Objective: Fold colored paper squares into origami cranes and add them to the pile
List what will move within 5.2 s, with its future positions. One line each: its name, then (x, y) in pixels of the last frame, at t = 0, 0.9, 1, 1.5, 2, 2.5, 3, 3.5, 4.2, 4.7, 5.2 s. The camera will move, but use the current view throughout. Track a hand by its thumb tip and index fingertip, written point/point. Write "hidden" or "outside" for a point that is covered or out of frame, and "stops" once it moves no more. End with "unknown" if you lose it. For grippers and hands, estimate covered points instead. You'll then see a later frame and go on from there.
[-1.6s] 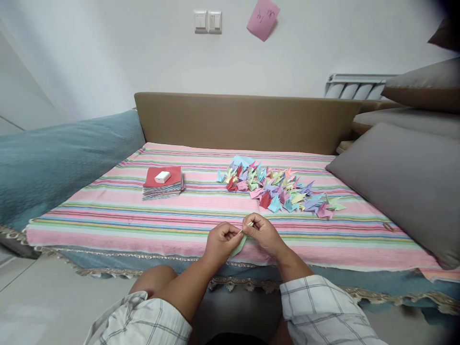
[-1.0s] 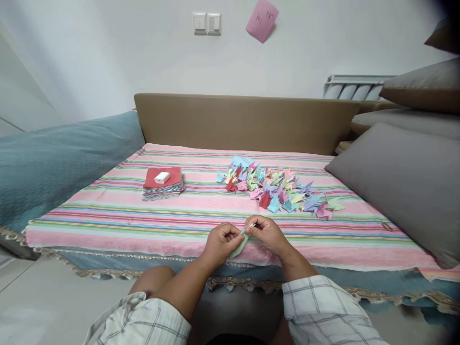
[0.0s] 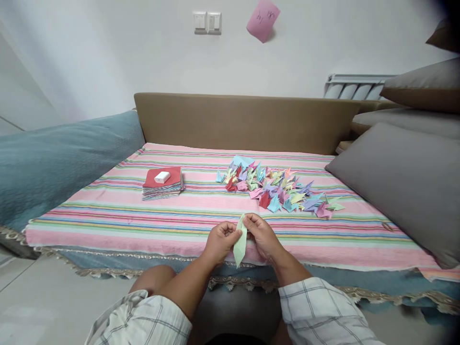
left hand: (244, 231)/(237, 233) (238, 227)/(232, 226) (238, 226)/(235, 225) (237, 230)/(235, 225) (237, 224)/(234, 228) (237, 224)/(229, 224) (237, 224)/(233, 227) (235, 223)/(227, 232) (235, 224)/(233, 228) (233, 223)/(231, 225) (229, 218)/(228, 225)
right hand: (243, 221)/(243, 224) (240, 229)/(237, 226) (241, 233)/(237, 225) (242, 226)/(239, 226) (240, 224)/(241, 228) (238, 224)/(244, 229) (235, 228)/(243, 226) (235, 232)/(236, 227) (236, 234)/(238, 240) (236, 235)/(237, 239) (233, 237)/(238, 243)

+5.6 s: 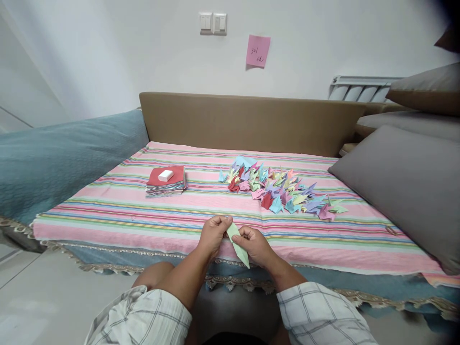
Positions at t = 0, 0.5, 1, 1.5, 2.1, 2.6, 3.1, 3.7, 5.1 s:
light green folded origami paper: (238, 242) (241, 237) (242, 234) (238, 225) (238, 229) (238, 219) (238, 218) (238, 220) (232, 224)
left hand: (234, 219)/(229, 226) (232, 216)/(233, 225) (242, 227)/(235, 229) (241, 227)/(239, 222) (236, 223)/(233, 223) (239, 228)/(238, 228) (238, 224)/(236, 227) (240, 224)/(231, 211) (240, 228)/(240, 225)
right hand: (233, 237)/(239, 242) (238, 229)/(241, 236) (244, 223)/(243, 230) (245, 227)/(237, 221) (242, 232)/(236, 225) (243, 229)/(241, 226) (243, 223)/(242, 227) (242, 224)/(248, 222) (234, 234)/(236, 243)

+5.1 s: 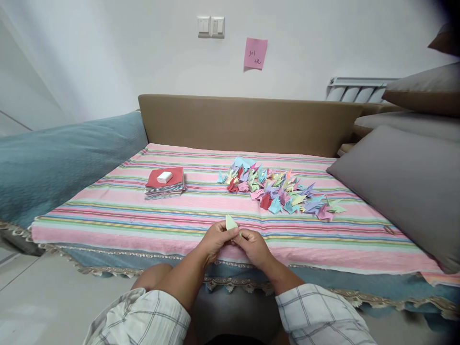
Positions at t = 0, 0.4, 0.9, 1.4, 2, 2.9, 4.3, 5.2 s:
light green folded origami paper: (231, 225) (229, 227) (230, 232) (239, 222) (242, 223) (245, 229) (242, 222) (239, 223)
left hand: (238, 229)/(239, 226) (238, 227)/(236, 234) (228, 213)/(233, 228) (238, 223)/(235, 229) (244, 229)/(240, 230) (247, 234)/(240, 237) (242, 229)/(240, 230) (242, 228)/(237, 226)
right hand: (233, 235)/(235, 245) (229, 239)/(237, 248) (229, 238)/(232, 248) (237, 228)/(236, 237) (245, 220)/(243, 224) (246, 220)/(245, 227) (244, 223)/(244, 225) (241, 226)/(240, 225)

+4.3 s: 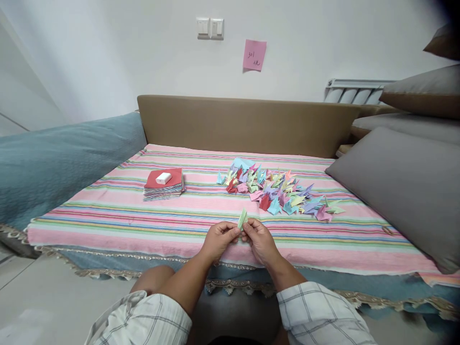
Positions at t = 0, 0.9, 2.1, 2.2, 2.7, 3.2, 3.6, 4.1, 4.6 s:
left hand: (241, 231)/(240, 231) (241, 230)/(236, 228) (241, 229)/(235, 229) (240, 229)/(235, 229) (240, 229)/(240, 230) (241, 234)/(238, 231) (240, 232)/(239, 221) (240, 231)/(235, 231) (239, 228)/(236, 231)
right hand: (243, 224)/(243, 226) (240, 227)/(239, 226) (237, 234)/(239, 227) (237, 233)/(238, 227) (243, 229)/(243, 227) (242, 229)/(241, 225) (243, 228)/(241, 224) (242, 230)/(240, 228) (240, 232)/(238, 224)

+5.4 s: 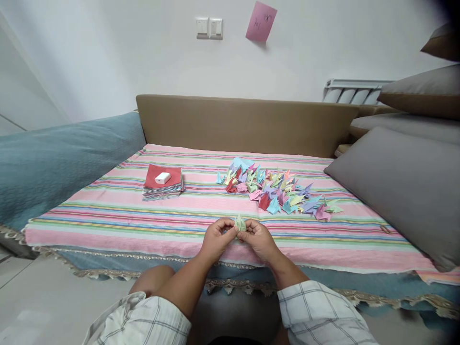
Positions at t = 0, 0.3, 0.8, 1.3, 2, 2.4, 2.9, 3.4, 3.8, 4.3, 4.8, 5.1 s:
light green folded origami paper: (239, 226) (239, 228) (238, 227) (236, 228) (237, 228) (237, 228) (237, 228) (236, 227) (234, 229) (233, 233) (231, 229) (238, 224)
left hand: (240, 228)/(238, 227) (240, 234)/(236, 233) (240, 230)/(235, 232) (236, 226)/(232, 229) (238, 229)/(233, 232) (237, 227)/(233, 232) (235, 222)/(232, 225) (239, 227)/(235, 230) (239, 227)/(236, 233) (237, 223)/(227, 233) (241, 230)/(236, 233) (230, 226)/(230, 225)
right hand: (237, 233)/(242, 231) (237, 239)/(240, 235) (236, 237)/(240, 233) (234, 237)/(238, 234) (235, 236)/(240, 234) (235, 235)/(240, 234) (234, 235)/(238, 234) (234, 236)/(238, 233) (232, 236)/(239, 236) (229, 239)/(237, 238) (230, 238)/(240, 228) (235, 228)/(245, 223)

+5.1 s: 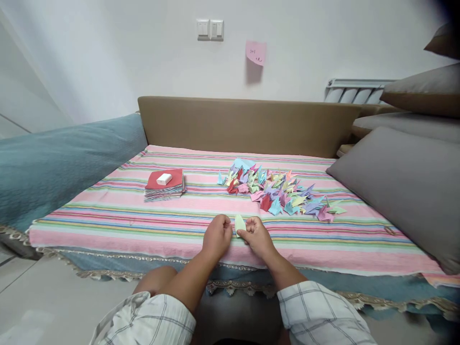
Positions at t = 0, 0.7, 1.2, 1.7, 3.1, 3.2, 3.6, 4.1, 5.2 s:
left hand: (232, 226)/(232, 225) (242, 249)/(251, 234) (247, 253)/(251, 237) (242, 249)/(250, 235) (245, 254)/(250, 238) (246, 255)/(250, 238) stops
right hand: (237, 229)/(247, 224) (251, 231)/(246, 231) (254, 236)/(243, 230) (250, 233)/(240, 228) (255, 235)/(245, 228) (254, 235)/(245, 226) (251, 231)/(243, 219) (252, 234)/(240, 227) (249, 225)/(246, 219)

